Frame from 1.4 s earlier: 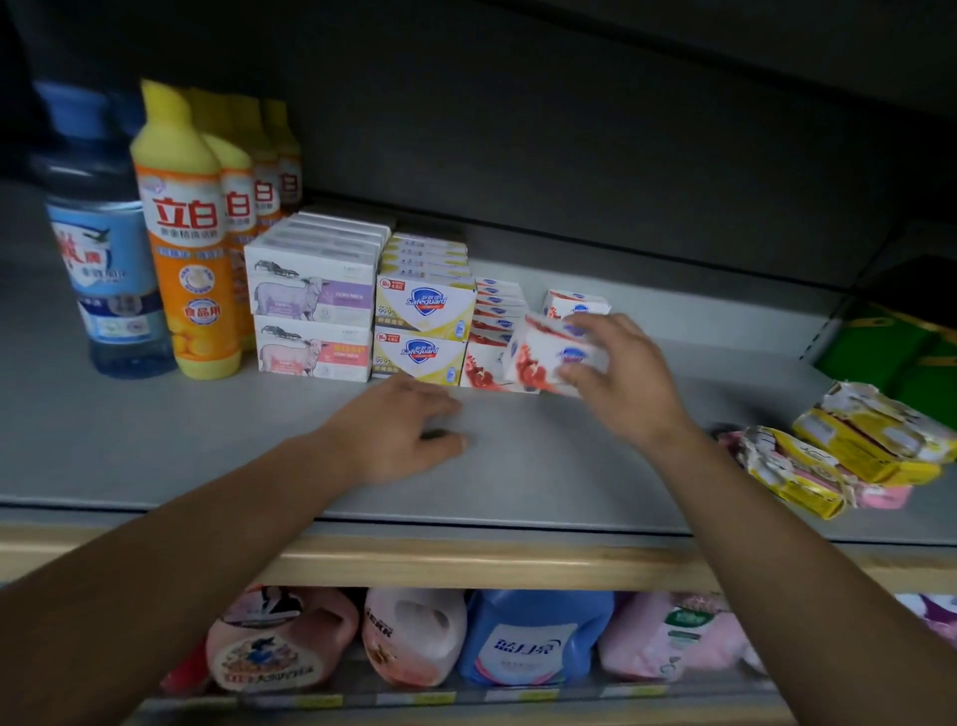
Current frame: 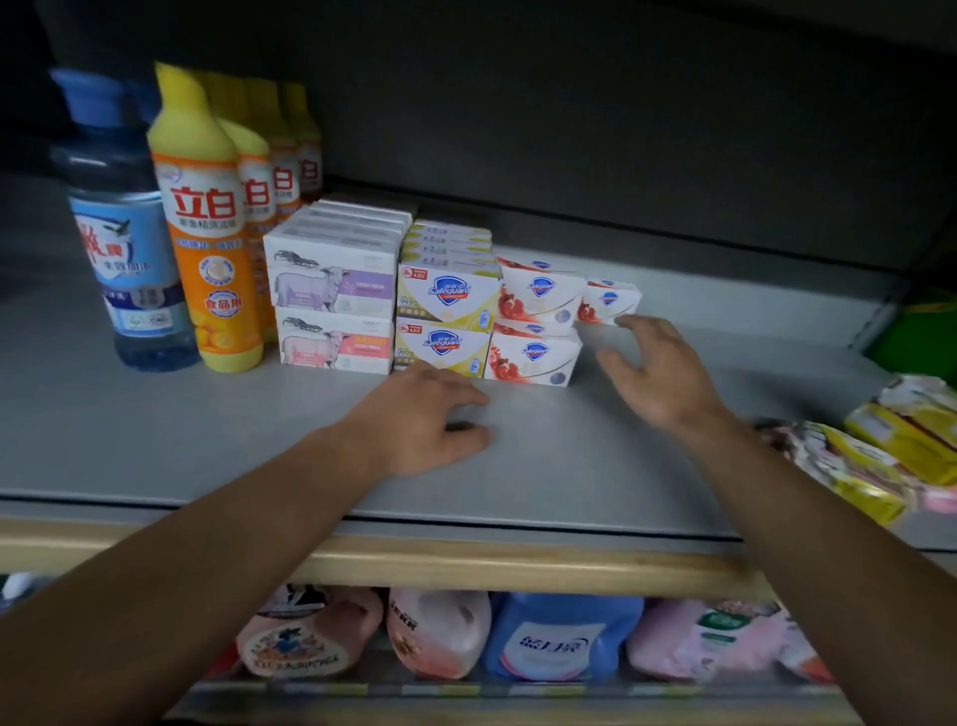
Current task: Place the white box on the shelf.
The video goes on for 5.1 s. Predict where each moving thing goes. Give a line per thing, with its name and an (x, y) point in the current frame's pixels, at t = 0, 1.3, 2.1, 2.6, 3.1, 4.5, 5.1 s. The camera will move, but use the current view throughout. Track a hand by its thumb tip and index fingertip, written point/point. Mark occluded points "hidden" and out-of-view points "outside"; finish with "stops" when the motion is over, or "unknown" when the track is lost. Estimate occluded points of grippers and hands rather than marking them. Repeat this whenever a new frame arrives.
white soap box with red pomegranate print: (607, 304) (609, 307) (643, 319) (524, 384) (538, 392) (530, 416) (543, 303)
left hand: (485, 434)/(483, 402) (632, 309)/(612, 284) (648, 302)/(657, 274) (498, 373)/(510, 356) (500, 406)/(506, 375) (493, 435)/(489, 397) (484, 440)/(472, 415)
right hand: (602, 350)/(616, 321) (632, 412)/(633, 390) (638, 397)/(702, 314) (533, 414)/(560, 362) (584, 380)/(560, 389) (539, 423)/(544, 372) (562, 300)/(559, 258)

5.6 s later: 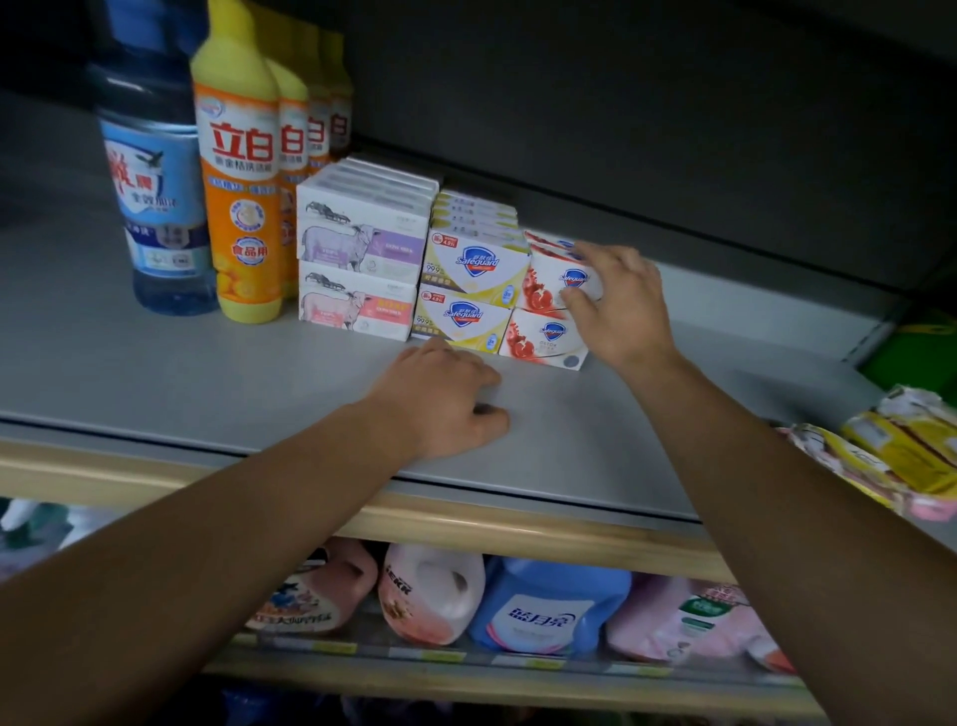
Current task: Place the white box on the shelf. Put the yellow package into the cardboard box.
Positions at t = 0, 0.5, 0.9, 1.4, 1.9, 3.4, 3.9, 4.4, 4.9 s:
crumpled yellow and pink package: (840, 466) (813, 446) (733, 448) (713, 442) (721, 429) (680, 458) outside outside outside
yellow and white package with dark patch: (918, 424) (918, 424) (918, 424) (918, 424) (918, 424) (911, 543) outside outside outside
left hand: (501, 412)/(494, 382) (574, 434)/(583, 406) (666, 421)/(670, 410) (661, 408)/(661, 408) (694, 415)/(677, 391) (695, 459)/(694, 457) outside outside outside
right hand: (570, 285)/(586, 240) (798, 441)/(821, 427) (757, 481)/(754, 449) (720, 437)/(742, 465) (730, 450)/(730, 417) outside/(939, 539) outside outside outside

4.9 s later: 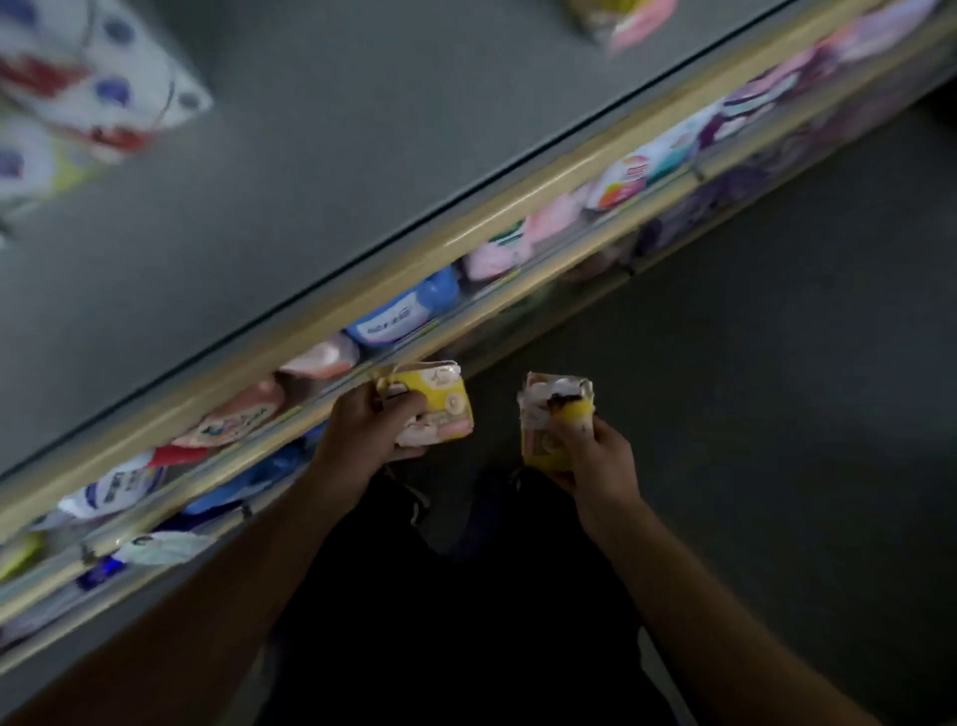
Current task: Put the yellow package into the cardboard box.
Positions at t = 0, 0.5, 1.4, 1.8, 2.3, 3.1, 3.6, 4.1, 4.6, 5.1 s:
crumpled yellow and pink package: (426, 403) (763, 303) outside outside outside outside outside outside outside outside
yellow and white package with dark patch: (556, 421) (912, 413) outside outside outside outside outside outside outside outside
left hand: (424, 398)/(425, 387) (776, 292)/(777, 288) outside outside outside outside outside outside outside outside
right hand: (549, 418)/(545, 420) (919, 412)/(902, 410) outside outside outside outside outside outside outside outside

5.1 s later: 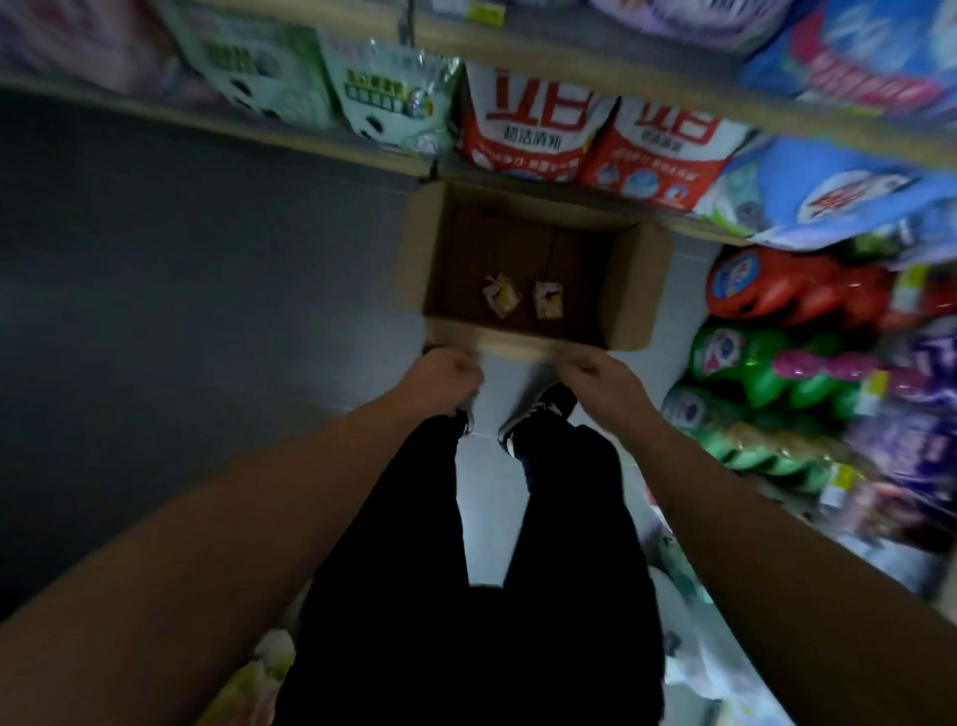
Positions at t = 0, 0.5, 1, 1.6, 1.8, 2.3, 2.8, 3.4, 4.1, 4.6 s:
left hand: (479, 373)/(481, 388) (394, 538)/(404, 543) outside outside outside outside outside outside outside unknown
right hand: (559, 368)/(560, 362) (514, 574)/(512, 539) (318, 694)/(334, 653) outside/(45, 625) outside outside outside outside unknown

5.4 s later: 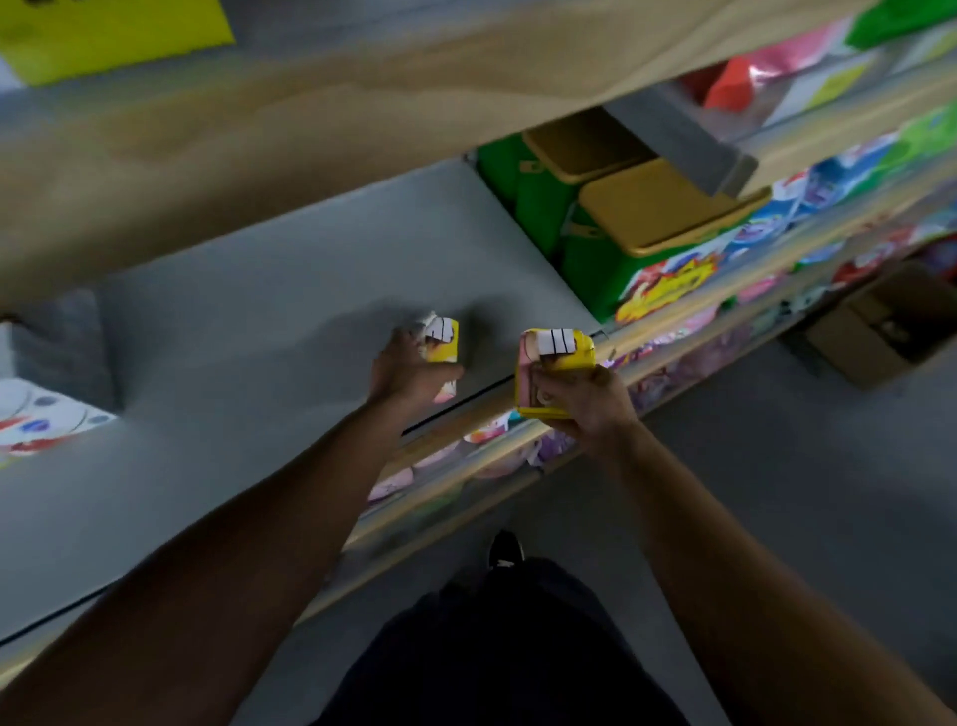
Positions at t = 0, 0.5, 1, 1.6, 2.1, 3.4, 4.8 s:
yellow package with striped end: (553, 371) (753, 569) outside outside outside outside (882, 314)
pink and yellow package with torn end: (440, 353) (617, 526) (858, 620) outside outside outside (874, 335)
left hand: (462, 364)/(426, 344) (628, 538)/(619, 510) (873, 634)/(860, 619) outside outside outside (887, 334)/(873, 339)
right hand: (530, 374)/(541, 377) (731, 560)/(736, 553) outside outside outside outside (896, 320)/(887, 310)

